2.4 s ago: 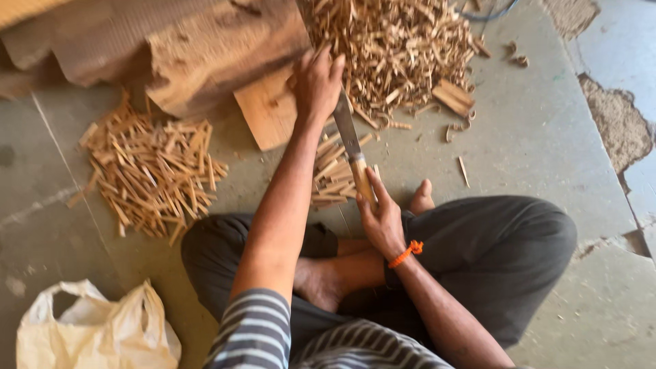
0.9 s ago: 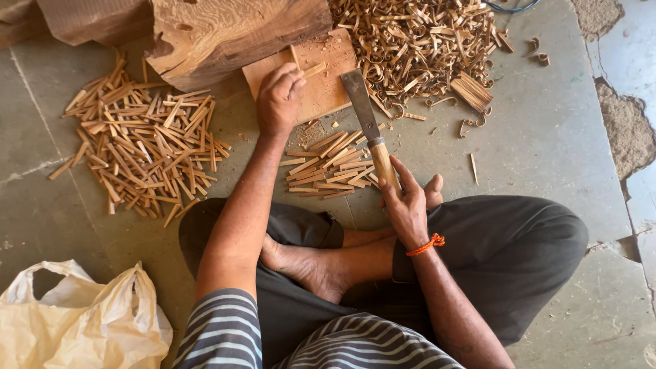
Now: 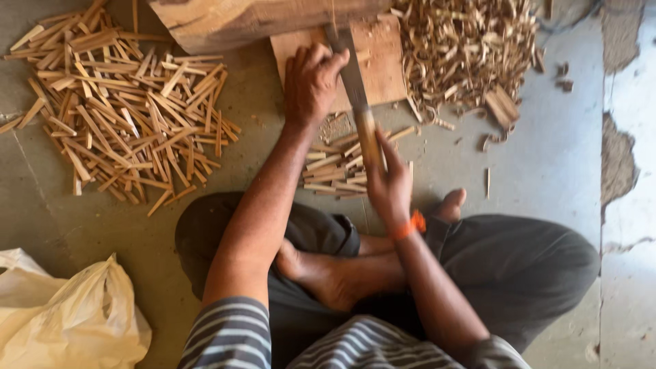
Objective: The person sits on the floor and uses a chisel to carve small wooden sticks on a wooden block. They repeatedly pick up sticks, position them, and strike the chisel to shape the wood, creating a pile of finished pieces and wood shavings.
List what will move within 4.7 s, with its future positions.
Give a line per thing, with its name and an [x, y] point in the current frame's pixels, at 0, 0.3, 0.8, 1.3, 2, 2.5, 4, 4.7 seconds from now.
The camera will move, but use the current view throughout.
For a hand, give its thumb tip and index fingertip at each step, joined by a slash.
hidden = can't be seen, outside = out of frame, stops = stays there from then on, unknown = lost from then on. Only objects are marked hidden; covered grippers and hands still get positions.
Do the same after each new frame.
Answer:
wooden-handled chisel blade: [361, 108] [366, 132] [419, 125] [385, 151] [382, 149] [375, 142] [370, 109] [415, 130]
thin wooden stick: [334, 31] [336, 40] [341, 42] [343, 50] [337, 47] [334, 44] [339, 35] [342, 44]
right hand: [369, 157]/[378, 131] [370, 174]/[384, 145] [417, 180]/[424, 150] [393, 200]/[402, 173] [389, 199]/[400, 170] [385, 192]/[394, 162] [383, 161]/[390, 134] [414, 183]/[426, 156]

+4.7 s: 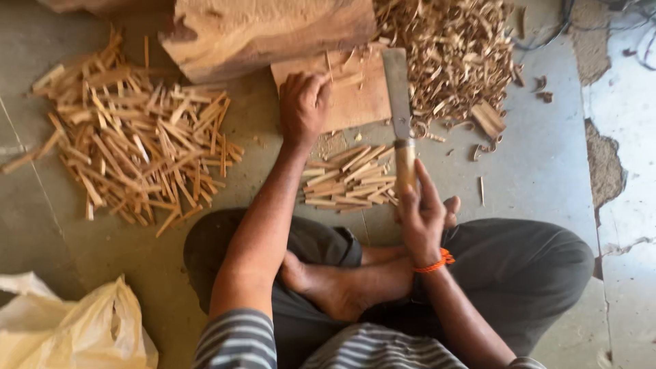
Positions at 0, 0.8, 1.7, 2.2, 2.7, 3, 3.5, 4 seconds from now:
wooden-handled chisel blade: [403, 138] [413, 153] [410, 152] [419, 142] [402, 150] [388, 154] [360, 128] [357, 119]
thin wooden stick: hidden hidden [340, 77] [337, 58] [337, 61] [333, 58] [331, 59] [335, 53]
left hand: [332, 80]/[326, 73] [226, 141]/[217, 134] [344, 69]/[341, 64] [349, 90]/[342, 74] [345, 92]/[341, 71] [336, 88]/[337, 62] [339, 92]/[341, 81] [337, 90]/[341, 79]
right hand: [406, 187]/[416, 162] [436, 192]/[427, 174] [427, 190]/[419, 173] [428, 188]/[430, 166] [420, 190]/[420, 168] [403, 199]/[407, 172] [374, 177]/[381, 152] [365, 161]/[373, 134]

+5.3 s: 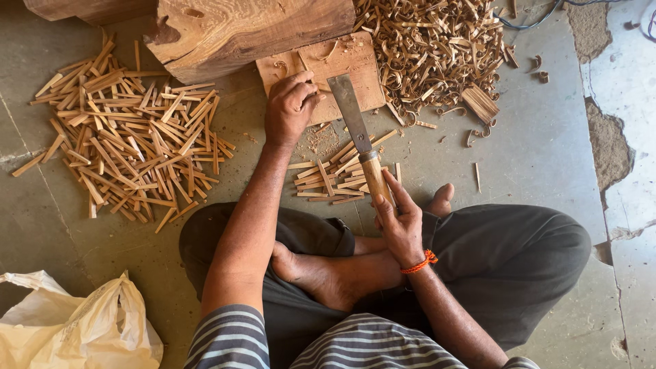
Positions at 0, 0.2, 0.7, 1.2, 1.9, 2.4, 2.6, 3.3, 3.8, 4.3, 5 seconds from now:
wooden-handled chisel blade: [366, 153] [365, 154] [355, 154] [342, 124] [336, 113] [329, 112] [336, 109] [408, 121] [402, 143] [396, 128] [400, 136]
thin wooden stick: [305, 67] [306, 66] [307, 63] [304, 53] [302, 52] [300, 52] [299, 54] [273, 63] [238, 123] hidden hidden
left hand: [323, 95]/[314, 91] [319, 94]/[312, 90] [319, 91]/[320, 87] [319, 84]/[318, 77] [317, 85]/[316, 74] [309, 84]/[313, 77] [314, 84]/[307, 76] [255, 85]/[247, 71] [224, 142]/[216, 132] [280, 83]/[271, 77] [377, 41]/[380, 32]
right hand: [377, 198]/[384, 172] [377, 198]/[384, 173] [368, 195]/[376, 168] [354, 163]/[360, 136] [346, 153]/[354, 127] [335, 145]/[345, 124] [349, 148]/[354, 127] [412, 164]/[421, 141] [408, 179]/[414, 157] [401, 165]/[408, 143] [407, 173]/[414, 152]

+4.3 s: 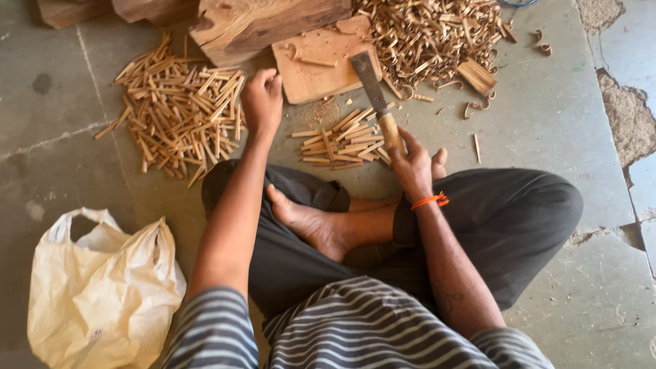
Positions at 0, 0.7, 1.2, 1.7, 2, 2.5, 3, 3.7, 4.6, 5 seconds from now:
wooden-handled chisel blade: [382, 112] [385, 117] [378, 111] [372, 112] [373, 112] [373, 115] [378, 114] [378, 114] [404, 110] [395, 113]
thin wooden stick: hidden hidden hidden hidden hidden hidden hidden hidden [354, 104] [315, 66]
left hand: [280, 78]/[274, 74] [366, 42]/[368, 35] [333, 107]/[331, 102] [338, 147]/[337, 137] [338, 135]/[339, 131] [334, 122]/[335, 116] [342, 137]/[342, 135] [345, 147]/[351, 121] [353, 110]/[360, 98] [322, 90]/[323, 84]
right hand: [388, 145]/[398, 128] [392, 150]/[401, 133] [388, 142]/[395, 130] [382, 143]/[389, 127] [383, 144]/[391, 129] [381, 147]/[390, 132] [399, 136]/[397, 127] [400, 138]/[398, 130] [430, 135]/[438, 117] [410, 142]/[419, 126]

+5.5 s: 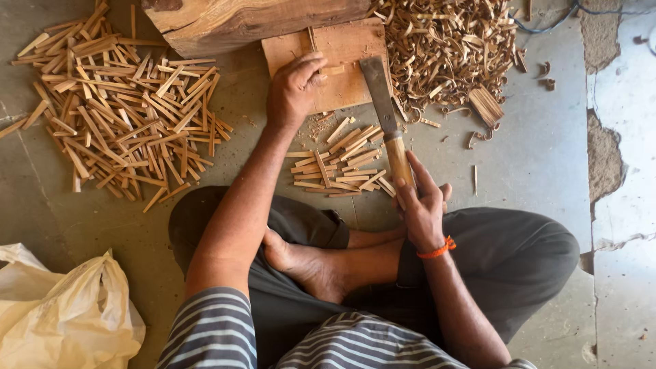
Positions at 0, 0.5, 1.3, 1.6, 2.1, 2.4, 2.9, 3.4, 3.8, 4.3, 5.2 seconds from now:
wooden-handled chisel blade: [392, 133] [370, 147] [349, 136] [348, 114] [369, 143] [364, 149] [339, 112] [374, 136] [360, 147] [343, 121] [370, 133]
thin wooden stick: [313, 43] [319, 51] [313, 52] [315, 52] [320, 52] [321, 54] [314, 44] [323, 47] stops
left hand: [323, 74]/[323, 59] [326, 78]/[326, 59] [320, 77]/[328, 67] [325, 75]/[324, 60] [328, 80]/[323, 69] [327, 80]/[327, 70] [327, 80]/[331, 69] [334, 78]/[325, 62] [324, 78]/[326, 70] [327, 79]/[328, 73] [333, 80]/[326, 65]
right hand: [399, 182]/[409, 154] [383, 193]/[391, 167] [356, 168]/[365, 142] [362, 159]/[366, 138] [380, 190]/[389, 164] [374, 194]/[383, 169] [346, 149]/[353, 125] [380, 184]/[390, 158] [369, 192]/[380, 166] [349, 160]/[356, 132] [376, 177]/[385, 153]

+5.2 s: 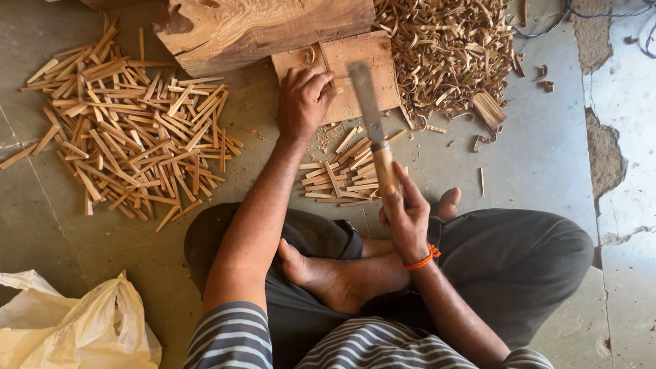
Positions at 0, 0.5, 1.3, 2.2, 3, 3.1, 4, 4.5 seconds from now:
wooden-handled chisel blade: [379, 145] [372, 156] [355, 118] [426, 163] [441, 155] [440, 156] [427, 146] [396, 154]
thin wooden stick: hidden hidden hidden hidden [340, 140] [352, 131] [331, 40] [338, 60]
left hand: [337, 91]/[330, 77] [334, 94]/[334, 78] [329, 87]/[328, 75] [400, 43]/[405, 30] [336, 156]/[337, 145] [349, 149]/[351, 138] [348, 77]/[347, 70] [344, 82]/[343, 67]
right hand: [388, 189]/[394, 164] [384, 201]/[391, 174] [372, 157]/[373, 136] [428, 206]/[433, 179] [468, 190]/[452, 172] [466, 191]/[450, 173] [434, 194]/[440, 168] [411, 199]/[415, 173]

